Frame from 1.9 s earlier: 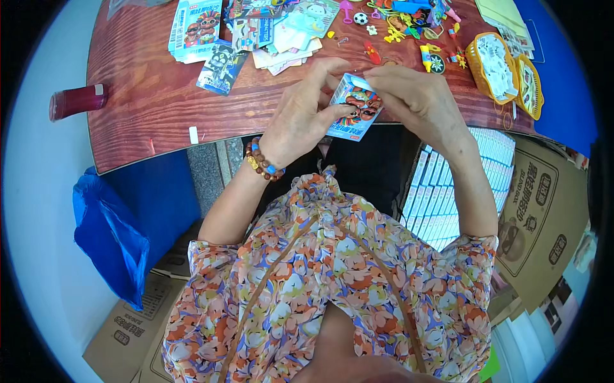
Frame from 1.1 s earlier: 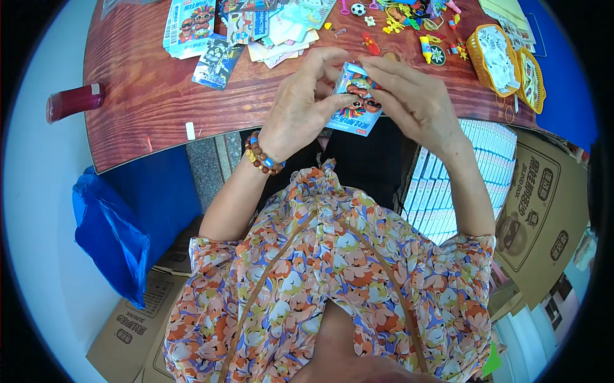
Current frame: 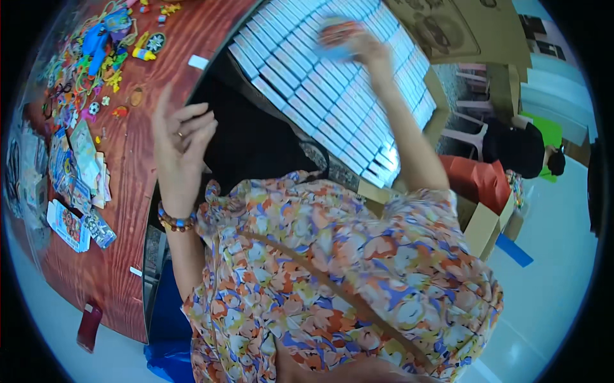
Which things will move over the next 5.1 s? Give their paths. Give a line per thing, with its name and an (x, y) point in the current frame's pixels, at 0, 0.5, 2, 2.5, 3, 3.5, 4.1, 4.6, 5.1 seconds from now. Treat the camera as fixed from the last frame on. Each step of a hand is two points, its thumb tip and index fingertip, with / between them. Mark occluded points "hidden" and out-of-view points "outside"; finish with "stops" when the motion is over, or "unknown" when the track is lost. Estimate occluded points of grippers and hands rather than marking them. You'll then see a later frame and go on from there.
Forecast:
blue cartoon-printed small box: (338, 40) (388, 149) hidden hidden hidden hidden hidden hidden hidden
blue cartoon-printed small box: (69, 225) (69, 225) (73, 222) (88, 200) (91, 196) (106, 201) (108, 205) (117, 195) (124, 194)
left hand: (205, 121)/(184, 89) (213, 134)/(208, 102) (71, 238)/(64, 237) (122, 201)/(68, 220) (111, 192)/(80, 206) (112, 205)/(81, 205) (115, 204)/(85, 199) (122, 200)/(86, 199) (129, 193)/(94, 186)
right hand: (351, 46)/(344, 39) (393, 148)/(391, 142) (73, 185)/(64, 180) (78, 188)/(78, 189) (96, 180)/(80, 170) (92, 173)/(92, 176) (72, 180)/(77, 181) (96, 164)/(90, 171) (114, 167)/(94, 182)

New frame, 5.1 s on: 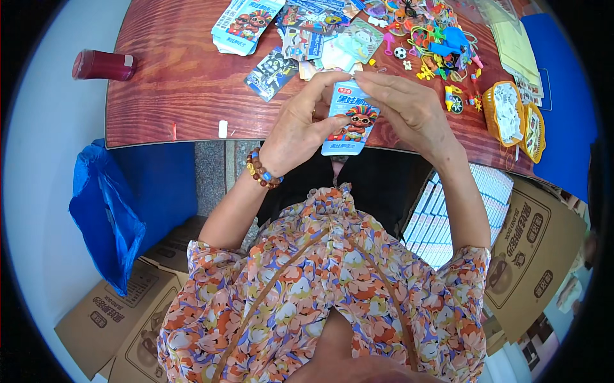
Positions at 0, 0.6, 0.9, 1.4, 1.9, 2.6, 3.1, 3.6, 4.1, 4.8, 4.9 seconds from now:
blue cartoon-printed small box: (351, 117) (356, 125) (358, 133) (385, 85) (312, 72) (327, 65) (352, 74) (350, 72) (350, 73) (344, 73) (340, 74)
pale green cartoon card: (360, 40) (360, 40) (360, 40) (360, 40) (357, 38) (405, 40) (384, 69) hidden hidden hidden hidden
tiny toy soccer ball: (399, 53) (399, 53) (399, 53) (399, 53) (399, 53) (399, 53) (399, 53) (399, 53) (418, 68) hidden hidden
left hand: (349, 120)/(348, 74) (356, 127)/(357, 85) (355, 133)/(359, 95) (348, 109)/(323, 56) (334, 104)/(292, 54) (326, 93)/(303, 44) (346, 98)/(339, 43) (342, 99)/(328, 48) (342, 102)/(328, 50) (341, 111)/(318, 59) (343, 110)/(317, 55)
right hand: (375, 101)/(359, 78) (376, 106)/(366, 87) (380, 112)/(369, 95) (408, 78)/(396, 67) (359, 55)/(368, 39) (427, 46)/(422, 41) (386, 75)/(390, 52) (408, 69)/(406, 56) (404, 70)/(409, 61) (396, 48)/(403, 45) (396, 52)/(403, 52)

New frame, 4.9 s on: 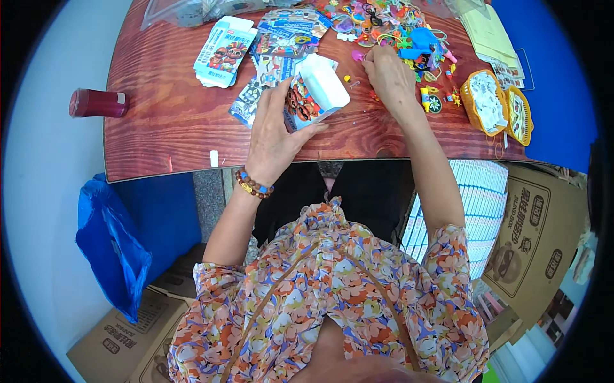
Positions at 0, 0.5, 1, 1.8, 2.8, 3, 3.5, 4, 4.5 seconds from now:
blue cartoon-printed small box: (314, 94) (320, 94) (317, 87) (336, 84) (372, 105) (376, 107) (412, 105) (392, 96) (385, 97)
small pink plastic toy: (358, 56) (348, 75) hidden hidden hidden hidden hidden hidden hidden
small white sachet: hidden hidden hidden hidden hidden (488, 118) (440, 102) hidden hidden
left hand: (321, 127)/(289, 79) (321, 122)/(294, 73) (327, 116)/(293, 72) (347, 113)/(321, 64) (370, 135)/(359, 80) (374, 136)/(362, 81) (400, 131)/(396, 82) (390, 122)/(379, 75) (384, 125)/(372, 75)
right hand: (367, 62)/(375, 61) (363, 78)/(361, 81) (355, 89)/(350, 73) (466, 88)/(468, 81) (476, 112)/(479, 111) (482, 111)/(486, 112) (447, 98)/(448, 93) (502, 95)/(501, 89) (519, 108)/(521, 110)

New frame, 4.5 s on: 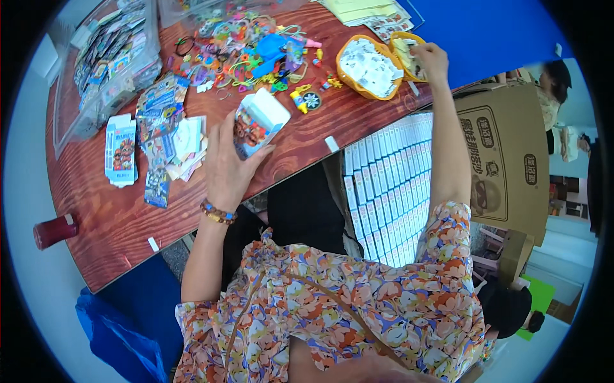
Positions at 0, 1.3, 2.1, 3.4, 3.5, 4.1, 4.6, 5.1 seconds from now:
blue cartoon-printed small box: (258, 124) (248, 116) (241, 163) (249, 174) (248, 176) (255, 179) (257, 175) (256, 165)
left hand: (271, 148)/(236, 112) (258, 140)/(218, 109) (235, 165)/(224, 144) (244, 173)/(217, 151) (245, 173)/(218, 150) (253, 177)/(229, 146) (252, 176)/(236, 143) (243, 166)/(234, 147)
right hand: (415, 49)/(420, 49) (258, 129)/(257, 104) (256, 146)/(246, 135) (260, 151)/(247, 147) (261, 152)/(246, 146) (265, 153)/(252, 148) (269, 164)/(253, 147) (274, 165)/(266, 151)

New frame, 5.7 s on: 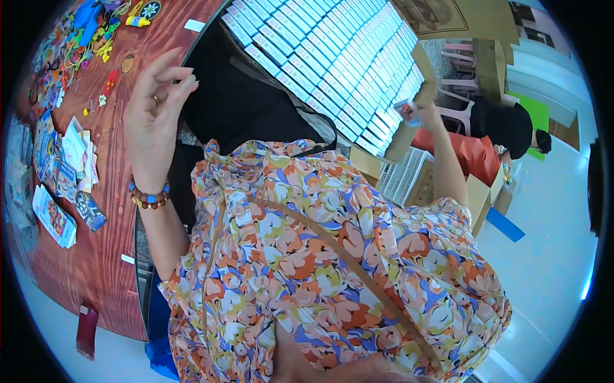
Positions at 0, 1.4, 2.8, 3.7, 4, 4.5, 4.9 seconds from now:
blue cartoon-printed small box: (56, 216) (42, 222) (80, 166) (101, 168) (108, 163) (114, 156) (122, 155)
left hand: (177, 89)/(169, 58) (64, 211)/(45, 245) (104, 162)/(74, 188) (105, 170)/(78, 171) (110, 169)/(79, 167) (116, 160)/(77, 164) (124, 156)/(80, 149)
right hand: (402, 105)/(405, 100) (146, 141)/(137, 143) (95, 153)/(74, 139) (69, 143)/(67, 149) (75, 139)/(76, 145) (92, 132)/(83, 140) (107, 127)/(87, 139)

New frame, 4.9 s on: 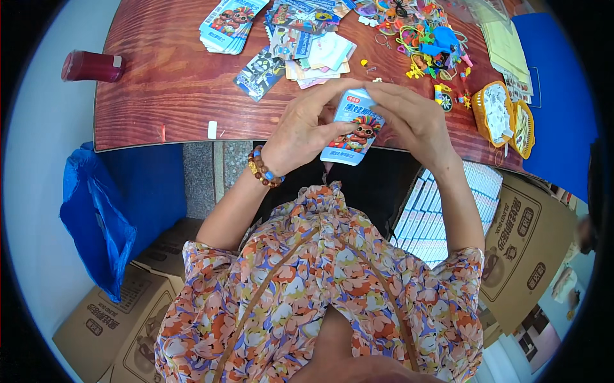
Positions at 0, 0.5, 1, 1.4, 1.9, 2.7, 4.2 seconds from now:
blue cartoon-printed small box: (353, 127) (360, 133) (358, 138) (356, 138) (356, 136) (291, 78) (327, 80)
white paper card: (329, 51) (329, 51) (329, 51) (329, 51) (329, 51) (331, 53) (353, 71)
left hand: (352, 130)/(357, 79) (357, 135)/(361, 97) (359, 130)/(359, 97) (353, 125)/(346, 96) (353, 122)/(352, 86) (316, 107)/(270, 61) (326, 107)/(308, 53)
right hand: (379, 111)/(371, 91) (383, 120)/(374, 106) (375, 125)/(366, 107) (369, 118)/(360, 102) (377, 113)/(369, 98) (337, 53)/(356, 45) (364, 51)/(364, 43)

